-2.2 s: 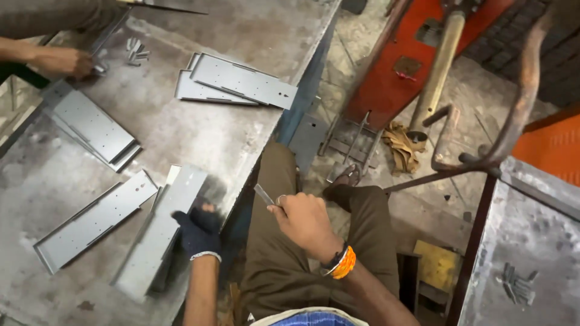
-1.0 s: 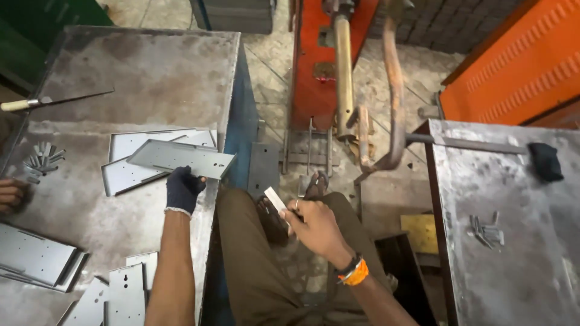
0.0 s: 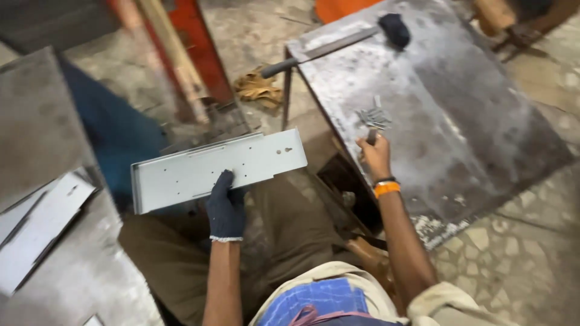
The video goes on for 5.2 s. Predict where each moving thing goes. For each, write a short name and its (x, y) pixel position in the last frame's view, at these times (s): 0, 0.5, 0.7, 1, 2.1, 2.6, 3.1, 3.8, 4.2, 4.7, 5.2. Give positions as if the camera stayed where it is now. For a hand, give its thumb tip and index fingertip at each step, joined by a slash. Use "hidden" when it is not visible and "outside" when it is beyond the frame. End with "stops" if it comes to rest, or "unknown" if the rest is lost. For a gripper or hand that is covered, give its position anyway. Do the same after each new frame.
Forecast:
grey sheet-metal tray with keyhole: (217, 170) (241, 170) (246, 167) (243, 170) (194, 197) (190, 202) (151, 211) (16, 225) (11, 206) (15, 202) (24, 183)
small flat metal strip: (372, 138) (378, 123) (386, 124) (406, 133) (256, 161) (273, 178) (299, 152) (213, 146) (208, 141) (213, 138) (214, 138)
small metal pin: hidden hidden (369, 131) (395, 130) (258, 174) (269, 176) (283, 134) (194, 128) (193, 126) (197, 123) (199, 124)
left hand: (223, 179)/(227, 172) (246, 196)/(248, 179) (247, 199)/(253, 177) (253, 193)/(255, 175) (245, 199)/(250, 181) (248, 188)/(236, 180) (219, 212)/(217, 188) (167, 202)/(159, 188) (160, 200)/(154, 181) (168, 200)/(163, 180) (156, 177)/(150, 159)
right hand: (357, 139)/(362, 140) (371, 127)/(382, 121) (375, 131)/(382, 130) (390, 129)/(397, 133) (267, 163)/(268, 159) (265, 177)/(265, 172) (289, 146)/(293, 135) (201, 140)/(208, 133) (195, 138)/(205, 134) (201, 139)/(208, 133) (202, 137)/(206, 124)

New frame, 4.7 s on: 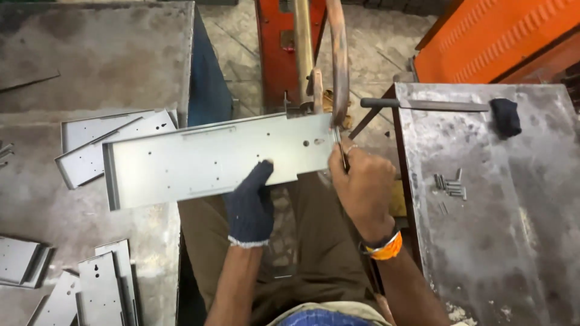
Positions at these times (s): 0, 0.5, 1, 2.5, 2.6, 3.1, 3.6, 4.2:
grey sheet-metal tray with keyhole: (217, 159) (216, 141) (223, 152) outside outside outside hidden hidden
grey sheet-metal tray with keyhole: (92, 159) (92, 159) (92, 159) (92, 159) (92, 159) (65, 156) (250, 170) (530, 220)
small flat metal strip: (343, 154) (340, 154) (351, 163) (188, 180) (190, 175) (260, 191) (387, 184) (455, 202)
left hand: (263, 188)/(269, 168) (259, 161)/(264, 144) (259, 179)/(268, 158) (161, 199)/(161, 195) (153, 176)/(157, 175) (131, 173)/(137, 169) (199, 177)/(202, 170) (322, 195)/(320, 186)
right hand: (333, 150)/(338, 146) (332, 148)/(337, 137) (335, 162)/(346, 149) (208, 189)/(200, 175) (207, 192)/(196, 178) (263, 206)/(257, 196) (376, 192)/(376, 190) (454, 205)/(461, 204)

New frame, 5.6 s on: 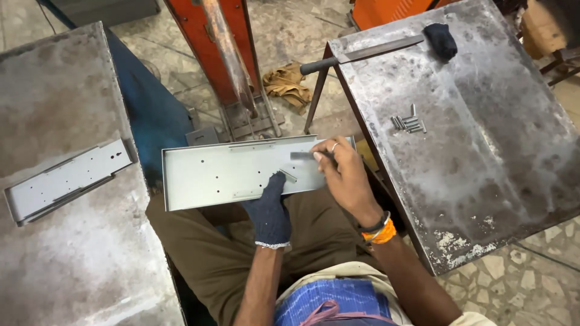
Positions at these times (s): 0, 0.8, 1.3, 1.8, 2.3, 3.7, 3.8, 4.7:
grey sheet-metal tray with keyhole: (254, 169) (242, 182) (199, 193) (126, 187) (120, 175) (108, 157) (109, 159) outside
small flat metal strip: (304, 156) (326, 165) (325, 157) (269, 144) (260, 135) (260, 142) (264, 145) (191, 229)
small metal pin: (288, 175) (319, 161) (304, 134) (224, 118) (214, 113) (202, 119) (203, 122) hidden
left hand: (278, 184)/(271, 172) (269, 198)/(272, 180) (242, 214)/(236, 193) (215, 191)/(212, 173) (210, 189)/(204, 168) (212, 177)/(198, 159) (210, 177)/(200, 159) (137, 278)/(131, 276)
right hand: (312, 157)/(311, 153) (312, 165)/(313, 156) (317, 150)/(319, 140) (259, 136)/(263, 124) (250, 132)/(263, 138) (250, 143)/(253, 126) (248, 143)/(255, 130) (200, 223)/(200, 217)

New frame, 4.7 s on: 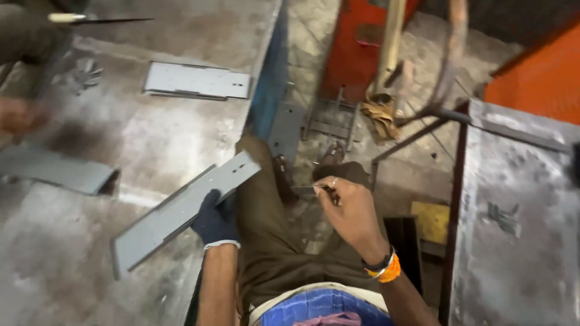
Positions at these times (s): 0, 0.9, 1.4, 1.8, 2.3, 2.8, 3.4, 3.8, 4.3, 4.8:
grey sheet-metal tray with keyhole: (184, 214) (232, 195) stops
small flat metal strip: (305, 190) (394, 191) hidden hidden hidden hidden hidden hidden hidden hidden
long metal file with dark handle: (503, 130) (503, 130) (514, 155) (486, 177) (459, 175) (446, 151) (432, 177) (437, 152) (430, 141) (430, 135)
left hand: (212, 192)/(208, 188) (384, 190)/(387, 193) (400, 199)/(402, 198) (377, 169)/(380, 168) (437, 78)/(444, 73) (425, 81)/(428, 61) (432, 80)/(441, 93) (437, 58)/(451, 70) (430, 59)/(433, 73) (426, 45)/(429, 58)
right hand: (317, 191)/(317, 185) (398, 182)/(390, 187) (462, 137)/(453, 144) (435, 182)/(433, 182) (418, 224)/(415, 208) (406, 219)/(400, 206) (406, 201)/(395, 212) (415, 179)/(400, 193) (418, 169)/(397, 189) (426, 157)/(406, 179)

